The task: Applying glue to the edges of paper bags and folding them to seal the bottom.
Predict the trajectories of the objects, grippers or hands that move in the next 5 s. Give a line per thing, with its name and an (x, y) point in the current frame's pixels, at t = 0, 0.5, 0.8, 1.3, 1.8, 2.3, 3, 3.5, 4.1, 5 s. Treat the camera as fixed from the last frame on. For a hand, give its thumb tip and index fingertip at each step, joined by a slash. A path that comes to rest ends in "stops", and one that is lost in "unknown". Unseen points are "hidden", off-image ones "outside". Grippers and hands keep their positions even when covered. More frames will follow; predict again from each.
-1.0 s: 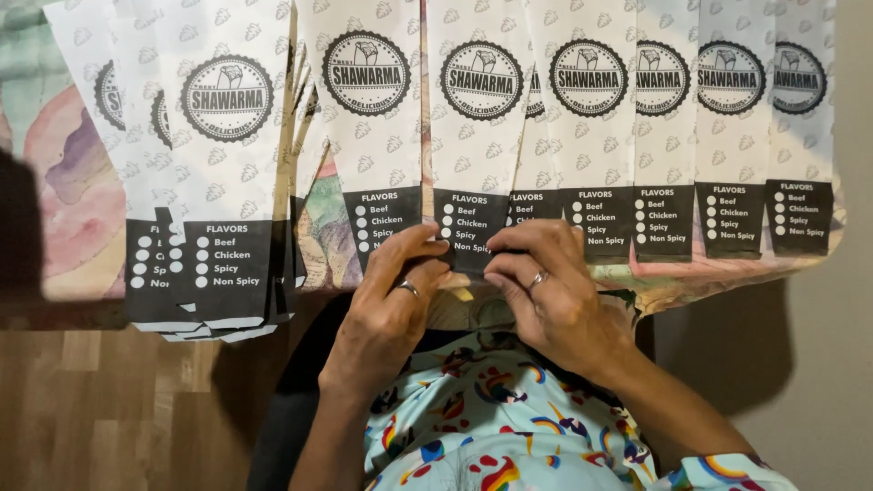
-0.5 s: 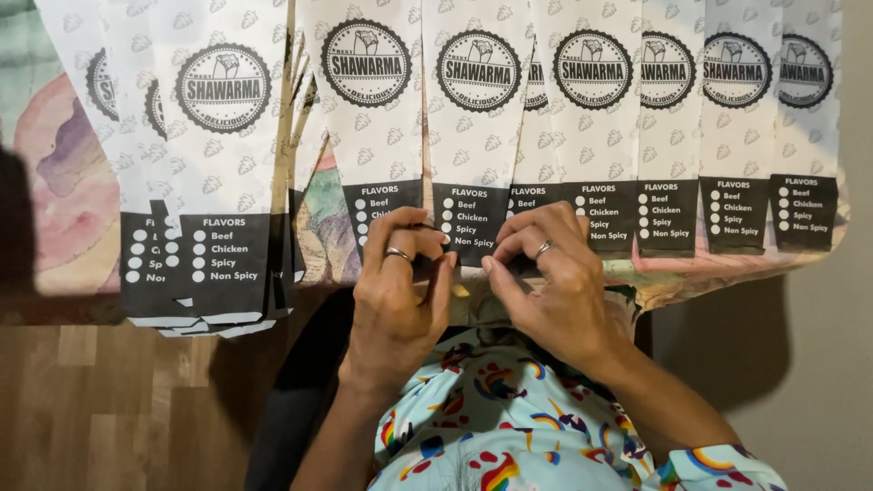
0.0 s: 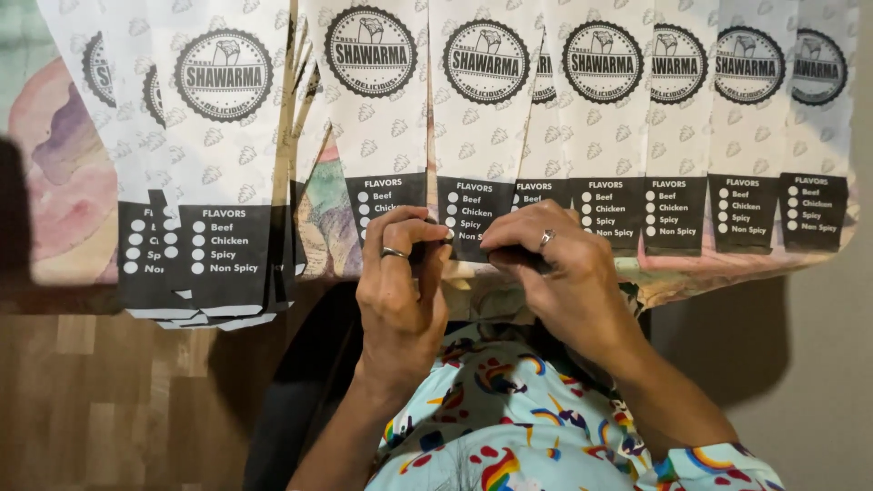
white and black shawarma paper bag: (378, 117) (378, 117) (378, 117) (378, 117) (378, 117) (378, 117) (357, 124) (354, 125) (358, 125) (363, 121)
left hand: (433, 239)/(437, 238) (435, 232)/(423, 229) (427, 230)/(427, 230) (473, 264)/(484, 251) (504, 235)/(503, 233) (502, 249)/(506, 239) (347, 268)/(340, 253) (336, 268)/(350, 261) (340, 252)/(349, 258) (330, 246)/(331, 231)
right hand: (501, 253)/(485, 247) (496, 250)/(485, 239) (484, 243)/(482, 236) (565, 235)/(571, 226) (548, 241)/(549, 236) (549, 239)/(547, 230) (401, 274)/(395, 249) (399, 274)/(399, 254) (396, 251)/(403, 255) (400, 247)/(393, 238)

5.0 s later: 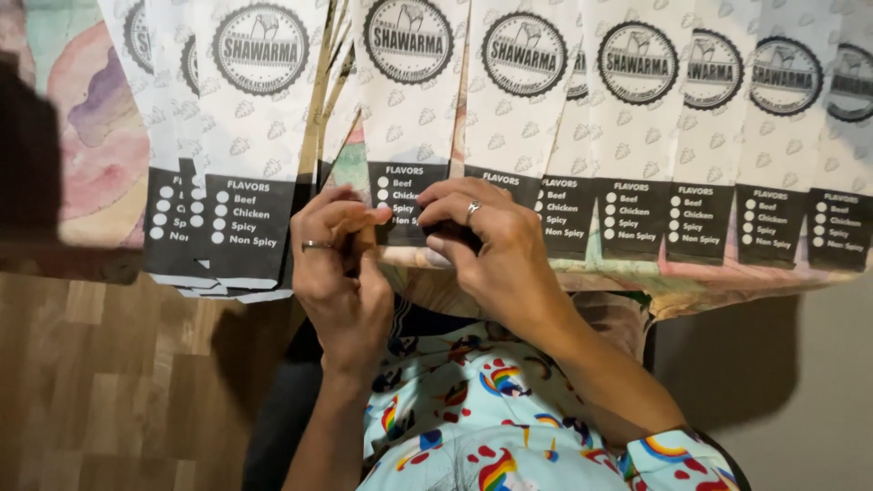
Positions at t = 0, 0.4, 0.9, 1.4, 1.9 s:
white and black shawarma paper bag: (408, 105) (416, 104) (415, 108) (424, 107) (454, 109)
left hand: (361, 228)/(366, 212) (375, 227)/(347, 207) (374, 220)/(348, 203) (376, 227)/(367, 209) (539, 330)/(554, 324)
right hand: (430, 235)/(424, 225) (437, 238)/(431, 230) (421, 243)/(425, 225) (413, 240)/(429, 223) (591, 309)/(590, 305)

